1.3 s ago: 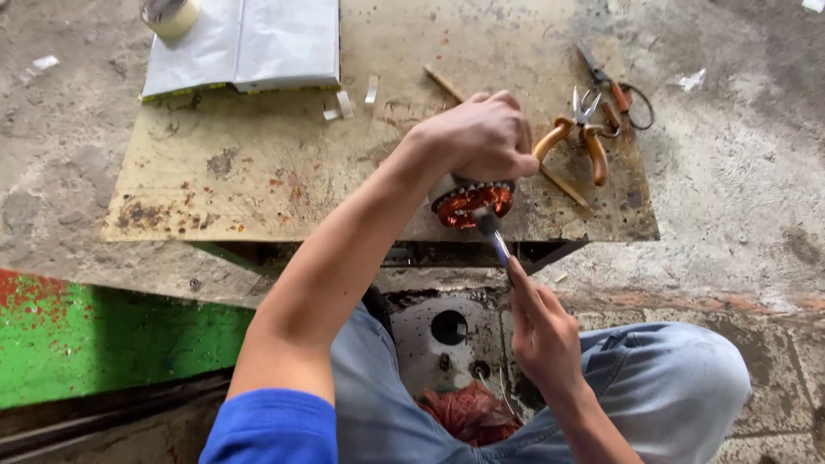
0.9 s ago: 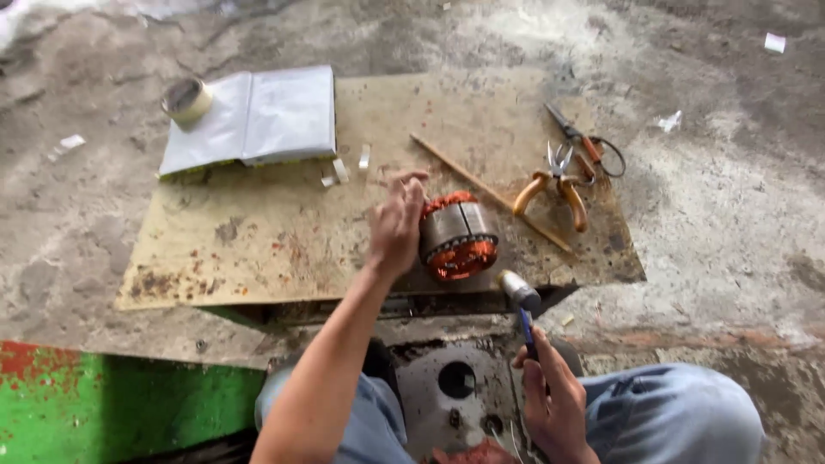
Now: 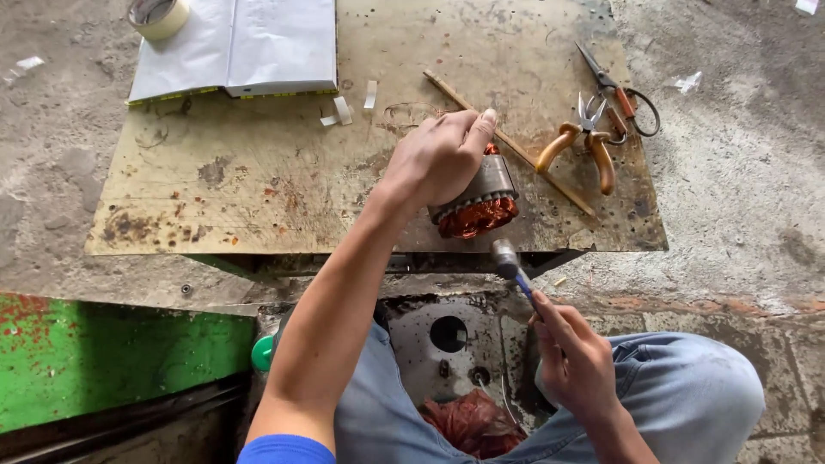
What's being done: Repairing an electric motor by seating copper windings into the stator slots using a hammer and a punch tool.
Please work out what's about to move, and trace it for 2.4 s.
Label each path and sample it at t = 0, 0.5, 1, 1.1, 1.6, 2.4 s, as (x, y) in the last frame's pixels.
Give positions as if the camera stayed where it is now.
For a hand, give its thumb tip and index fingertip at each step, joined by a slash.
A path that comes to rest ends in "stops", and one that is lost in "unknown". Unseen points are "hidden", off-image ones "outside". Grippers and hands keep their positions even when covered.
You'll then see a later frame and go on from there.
small mallet with blue and black handle: (522, 281) (508, 283) (533, 273) (569, 274) (616, 258) (530, 248)
left hand: (491, 117)/(485, 140) (491, 133)/(469, 164) (512, 141)/(479, 145) (512, 137)/(489, 145) (477, 142)/(483, 150) (501, 148)/(473, 174)
right hand: (540, 328)/(539, 297) (542, 318)/(529, 299) (559, 307)/(553, 283) (582, 313)/(579, 287) (604, 311)/(627, 269) (586, 289)/(545, 275)

